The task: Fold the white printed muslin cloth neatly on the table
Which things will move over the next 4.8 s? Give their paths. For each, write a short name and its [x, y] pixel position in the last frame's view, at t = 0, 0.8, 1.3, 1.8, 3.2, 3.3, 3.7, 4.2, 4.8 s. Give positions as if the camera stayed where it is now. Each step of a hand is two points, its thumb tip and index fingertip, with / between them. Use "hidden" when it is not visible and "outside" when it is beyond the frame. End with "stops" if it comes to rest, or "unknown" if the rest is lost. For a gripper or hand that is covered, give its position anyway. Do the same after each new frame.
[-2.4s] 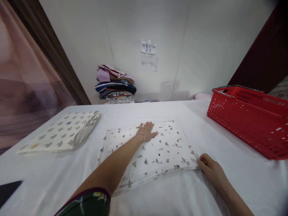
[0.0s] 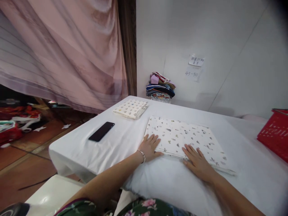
white printed muslin cloth: [184, 139] [181, 136] [180, 135] [180, 135] [175, 137] stops
left hand: [163, 153]/[161, 140] [148, 139]/[146, 136] [148, 140]/[146, 136] [147, 140]/[146, 136] [149, 137]/[145, 133] stops
right hand: [184, 162]/[182, 149] [164, 139]/[164, 131] [149, 128]/[151, 123] [153, 121]/[155, 117] [198, 133]/[201, 130] [202, 135]/[204, 132] [226, 150]/[227, 149] [234, 162]/[239, 171] [232, 166]/[236, 170]

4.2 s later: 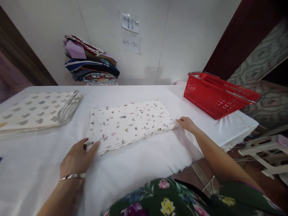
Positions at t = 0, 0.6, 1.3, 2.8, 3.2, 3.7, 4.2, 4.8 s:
white printed muslin cloth: [131, 122] [130, 122] [133, 122] [139, 121] [138, 121] [131, 124] [130, 127] [135, 123]
left hand: [98, 141]/[88, 139] [98, 141]/[88, 140] [96, 143]/[90, 147] [102, 136]/[92, 128] [107, 134]/[99, 128] [114, 115]/[106, 110] [113, 116]/[106, 110] [97, 130]/[90, 124]
right hand: [176, 121]/[179, 125] [175, 124]/[177, 125] [175, 125]/[178, 128] [165, 121]/[163, 113] [161, 125]/[158, 118] [139, 110]/[140, 105] [143, 107]/[144, 102] [163, 112]/[164, 107]

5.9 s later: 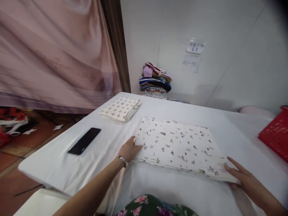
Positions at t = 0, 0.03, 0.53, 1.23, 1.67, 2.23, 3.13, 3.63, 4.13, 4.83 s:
white printed muslin cloth: [178, 143] [178, 144] [180, 144] [177, 144] [174, 143] [172, 141] [184, 130] [178, 156] [171, 148] [170, 147]
left hand: [141, 145]/[136, 138] [141, 145]/[136, 139] [140, 144]/[135, 141] [135, 148]/[131, 139] [131, 160]/[137, 146] [129, 156]/[137, 150] [135, 118]/[135, 115] [143, 107]/[142, 107] [147, 116]/[145, 118] [154, 135]/[152, 126]

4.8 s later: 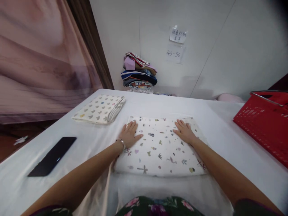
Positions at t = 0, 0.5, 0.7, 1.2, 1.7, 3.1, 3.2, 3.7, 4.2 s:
white printed muslin cloth: [160, 144] [165, 146] [166, 146] [165, 150] [162, 148] [161, 145] [161, 145] [163, 145] [164, 145]
left hand: [142, 135]/[138, 125] [120, 135]/[120, 133] [118, 151]/[118, 153] [122, 166]/[118, 168] [136, 144]/[133, 133] [133, 141]/[134, 133] [133, 141]/[134, 132] [136, 141]/[133, 131] [129, 122]/[128, 120]
right hand: [174, 131]/[174, 123] [179, 138]/[178, 130] [176, 138]/[175, 130] [133, 179]/[129, 160] [134, 187]/[128, 166] [191, 123]/[193, 123] [192, 123]/[193, 123] [199, 133]/[200, 133] [195, 124]/[197, 123]

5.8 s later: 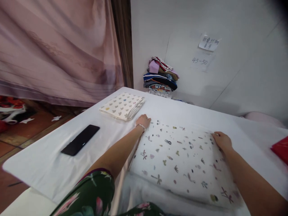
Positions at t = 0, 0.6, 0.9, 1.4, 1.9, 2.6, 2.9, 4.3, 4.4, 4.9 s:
white printed muslin cloth: [180, 158] [178, 156] [179, 156] [191, 168] [188, 174] [179, 170] [179, 171] [186, 171] [186, 172] [187, 170]
left hand: [150, 118]/[147, 118] [159, 130]/[157, 123] [146, 121]/[148, 123] [135, 169]/[133, 169] [135, 177]/[130, 173] [133, 177]/[133, 179] [133, 176]/[134, 179] [132, 176]/[134, 179] [130, 175]/[131, 178] [130, 177]/[129, 179]
right hand: [214, 133]/[214, 133] [193, 137]/[193, 130] [191, 144]/[190, 135] [168, 190]/[162, 175] [151, 185]/[145, 178] [140, 167]/[136, 170] [139, 167]/[134, 167] [145, 184]/[141, 173] [146, 184]/[141, 172] [147, 186]/[141, 173]

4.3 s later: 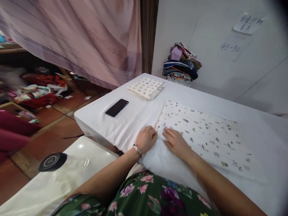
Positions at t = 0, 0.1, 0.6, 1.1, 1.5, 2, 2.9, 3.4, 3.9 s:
left hand: [155, 134]/[157, 137] [154, 134]/[155, 135] [154, 134]/[154, 136] [155, 133]/[152, 135] [153, 134]/[154, 131] [160, 130]/[156, 122] [160, 124]/[159, 119] [160, 123]/[159, 118] [173, 126]/[168, 117]
right hand: [165, 141]/[162, 135] [166, 141]/[162, 134] [166, 143]/[162, 135] [166, 144]/[162, 136] [166, 144]/[162, 136] [166, 145]/[162, 136] [165, 145]/[161, 137] [165, 146]/[161, 137] [177, 142]/[173, 135]

